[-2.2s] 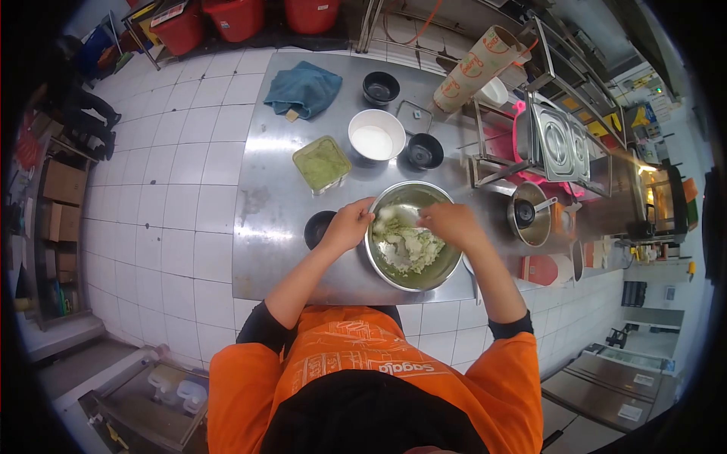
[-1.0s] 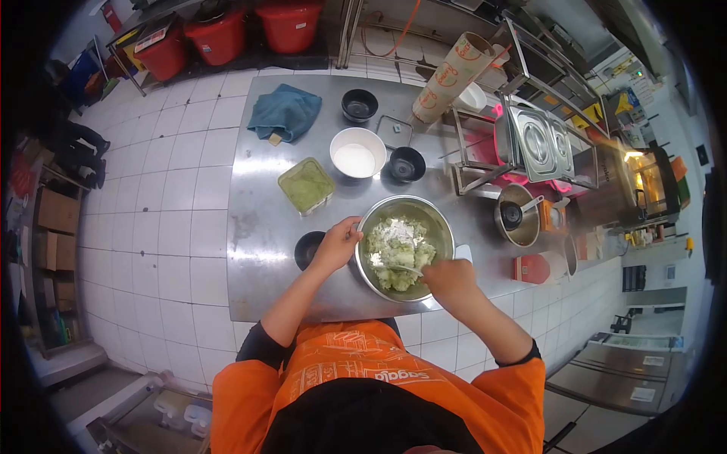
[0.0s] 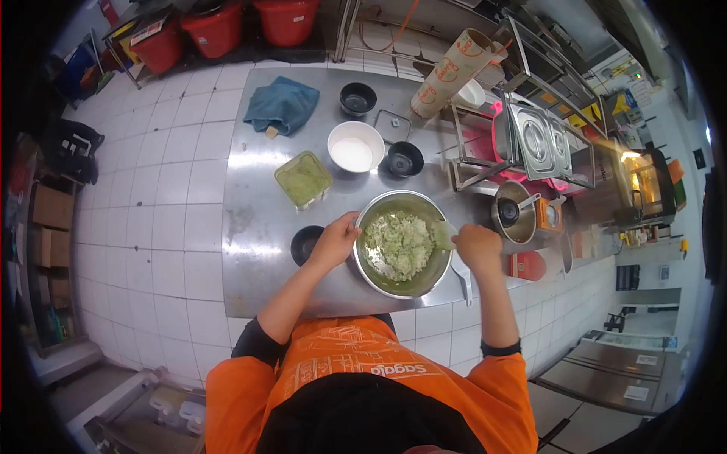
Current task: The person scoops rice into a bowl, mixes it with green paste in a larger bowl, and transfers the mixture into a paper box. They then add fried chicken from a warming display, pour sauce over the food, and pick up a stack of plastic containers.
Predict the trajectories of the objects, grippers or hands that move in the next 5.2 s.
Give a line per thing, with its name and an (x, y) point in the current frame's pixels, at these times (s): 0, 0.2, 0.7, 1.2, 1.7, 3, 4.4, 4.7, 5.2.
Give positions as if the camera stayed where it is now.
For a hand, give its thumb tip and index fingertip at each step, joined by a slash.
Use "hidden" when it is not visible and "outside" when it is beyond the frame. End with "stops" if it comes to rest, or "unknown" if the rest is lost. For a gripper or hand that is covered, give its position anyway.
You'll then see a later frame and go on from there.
white rice paddle: (443, 235) (406, 222) (391, 282) (391, 238) (409, 244) (409, 259) (429, 244) (407, 222) (416, 230)
right hand: (448, 239)/(459, 238) (418, 227)/(423, 231) (404, 294)/(407, 290) (403, 244)/(407, 243) (427, 261)/(427, 257) (420, 265)/(429, 265) (437, 246)/(447, 248) (415, 231)/(424, 230) (434, 247)/(433, 246)

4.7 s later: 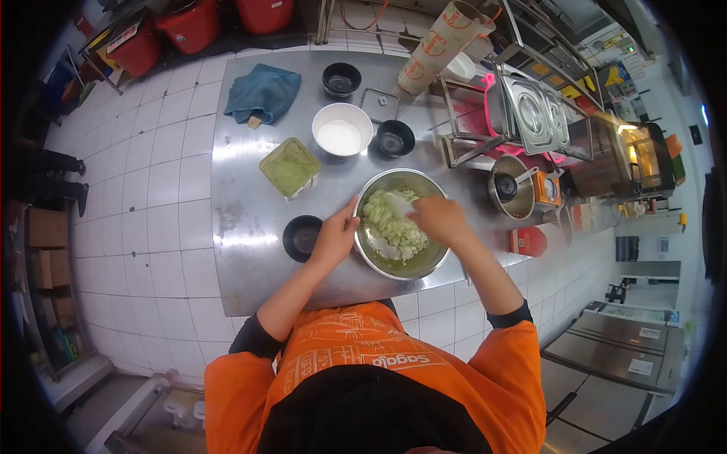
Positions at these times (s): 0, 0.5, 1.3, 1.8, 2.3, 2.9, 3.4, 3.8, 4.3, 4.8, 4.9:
steel mixing bowl: (402, 224) (402, 223) (403, 226) (404, 226) (405, 227) (422, 225) stops
white rice paddle: (401, 204) (412, 213) (425, 243) (385, 223) (423, 212) (439, 220) stops
red and white paper takeout box: (534, 241) (534, 241) (534, 241) (534, 241) (534, 241) (534, 241) (541, 236) (411, 283) (326, 240) (333, 223) (330, 233)
left hand: (357, 215)/(357, 190) (359, 219)/(357, 194) (357, 218)/(356, 192) (358, 218)/(358, 193) (358, 217)/(358, 194) (373, 224)/(367, 204) (407, 273)/(378, 231) (412, 309)/(384, 242) (342, 256)/(307, 232) (314, 235)/(309, 233) (300, 249)/(302, 244)
right hand: (411, 213)/(420, 212) (431, 229)/(430, 228) (433, 245)/(434, 242) (403, 240)/(405, 239) (437, 223)/(441, 220) (496, 232)/(510, 214) (549, 252)/(552, 248) (449, 320)/(449, 325) (454, 231)/(466, 219) (362, 222)/(366, 203) (375, 219)/(368, 214)

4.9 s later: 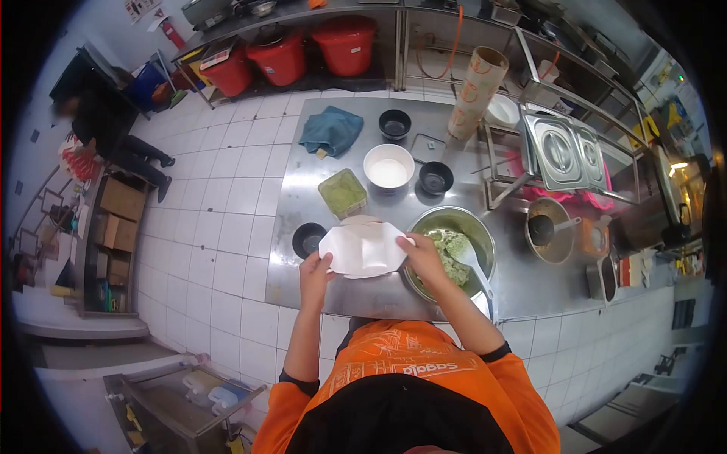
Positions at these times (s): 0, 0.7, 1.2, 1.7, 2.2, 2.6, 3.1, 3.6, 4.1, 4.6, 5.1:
steel mixing bowl: (451, 251) (451, 251) (451, 251) (451, 251) (451, 251) (447, 251) (456, 253) (470, 259) (456, 260) (466, 261) (466, 261)
white rice paddle: (469, 258) (469, 258) (469, 258) (469, 258) (465, 253) (432, 254) (475, 260) (459, 267) (470, 264) (485, 267) (489, 249)
red and white paper takeout box: (362, 247) (342, 284) (351, 283) (345, 280) (354, 266) (354, 266) (354, 266) (354, 266) (354, 266) (354, 264) (454, 256)
left hand: (332, 251)/(336, 250) (336, 294)/(319, 269) (323, 295)/(304, 273) (312, 288)/(308, 273) (378, 347)/(376, 317) (416, 284)/(421, 286) (425, 283)/(428, 273) (441, 276)/(446, 264) (424, 297)/(424, 296) (356, 291)/(337, 260) (435, 263)/(433, 224)
right hand: (396, 238)/(394, 235) (377, 283)/(370, 274) (374, 265)/(377, 256) (371, 255)/(363, 250) (479, 266)/(490, 253) (446, 274)/(447, 268) (490, 268)/(492, 268) (472, 268)/(468, 273) (479, 260)/(479, 269) (493, 263)/(492, 272) (513, 256)/(508, 261)

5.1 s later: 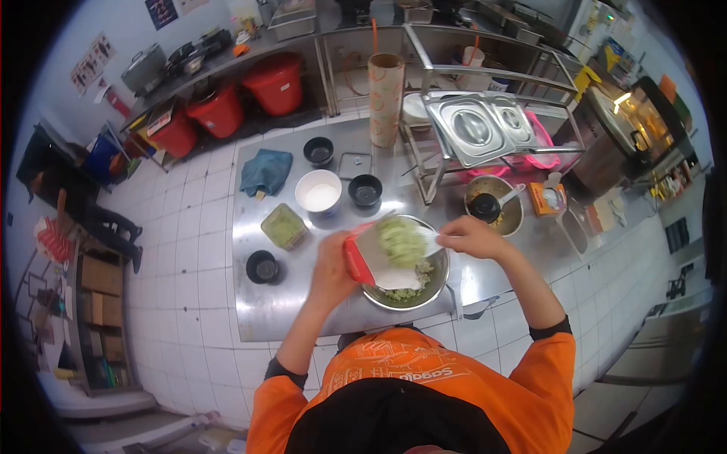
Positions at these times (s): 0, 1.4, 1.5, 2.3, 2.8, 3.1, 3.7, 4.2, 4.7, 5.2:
white rice paddle: (423, 241) (393, 271) (399, 236) (430, 265) (401, 289) (408, 281) (398, 258) (423, 264) (409, 287) (392, 289)
red and white paper takeout box: (377, 255) (348, 231) (348, 230) (360, 237) (346, 232) (342, 233) (389, 256) (345, 241) (357, 237) (359, 240)
left hand: (368, 267)/(351, 232) (368, 250)/(357, 237) (369, 251)/(358, 238) (374, 259)/(371, 247) (373, 251)/(356, 241) (361, 256)/(333, 237) (397, 287)/(362, 248) (370, 264)/(348, 247) (376, 259)/(362, 239) (376, 264)/(362, 242)
right hand: (440, 240)/(440, 246) (412, 281)/(413, 279) (422, 248)/(421, 246) (446, 263)/(447, 258) (413, 292)/(416, 292) (418, 281)/(425, 289) (429, 267)/(434, 261) (433, 263)/(442, 261) (426, 286)/(427, 282) (411, 294)/(412, 290)

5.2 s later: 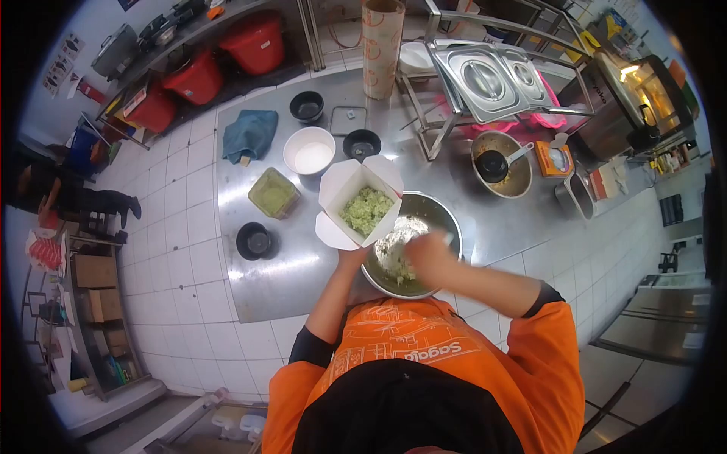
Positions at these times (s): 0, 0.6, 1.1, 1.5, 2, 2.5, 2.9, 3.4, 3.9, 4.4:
white rice paddle: (399, 257) (393, 252) (391, 234) (394, 241) (388, 230) (442, 190) (419, 208) (444, 230) hidden hidden
red and white paper takeout box: (359, 203) (352, 204) (344, 203) (333, 196) (338, 191) (359, 194) (394, 200) (324, 180) (575, 255) (634, 230)
left hand: (378, 228)/(362, 205) (377, 232)/(363, 212) (368, 225)/(357, 211) (360, 217)/(348, 202) (368, 215)/(363, 200) (355, 218)/(318, 187) (394, 238)/(357, 191) (367, 201)/(316, 179) (577, 283)/(575, 252) (637, 248)/(632, 225)
right hand: (419, 261)/(419, 256) (404, 252)/(409, 249) (402, 238)/(409, 237) (407, 241)/(411, 239) (396, 234)/(403, 242) (455, 208)/(458, 211) (447, 231)/(459, 231) (454, 260)/(453, 251) (563, 324)/(566, 314) (552, 397)/(550, 399)

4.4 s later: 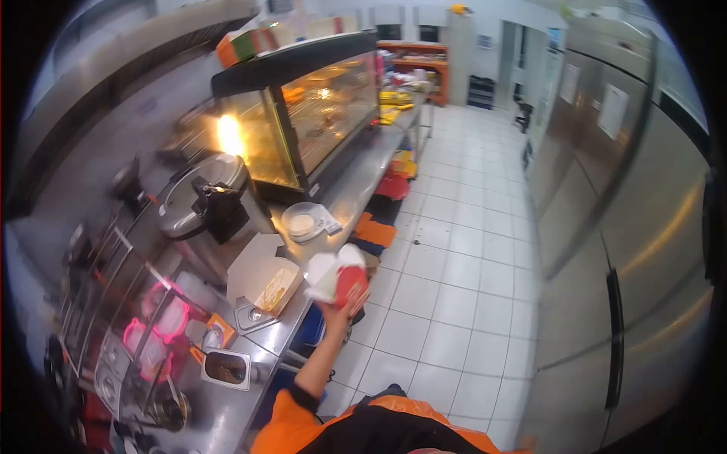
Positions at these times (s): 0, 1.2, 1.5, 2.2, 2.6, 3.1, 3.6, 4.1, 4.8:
red and white paper takeout box: (338, 278) (345, 160) stops
paper receipt: (329, 221) (329, 221) (329, 221) (329, 221) (329, 221) (329, 221) (329, 221) (329, 221) (348, 214)
sliding glass door of food warmer: hidden (345, 99) (345, 99) (345, 99) (345, 99) (345, 99) (345, 99) (339, 97) (353, 75)
left hand: (356, 295)/(325, 283) (345, 213)/(330, 215) (337, 210)/(323, 217) (329, 218)/(321, 224) (350, 174)/(347, 173) (393, 103)/(391, 98) (402, 111)/(400, 109) (344, 181)/(337, 183) (349, 213)/(341, 211)
right hand: (529, 419)/(533, 418) (418, 139)/(416, 139) (421, 123)/(418, 123) (397, 112)/(396, 112) (387, 93)/(385, 94) (396, 112)/(387, 109) (392, 94)/(377, 96) (377, 79)/(376, 77) (364, 65)/(361, 63)

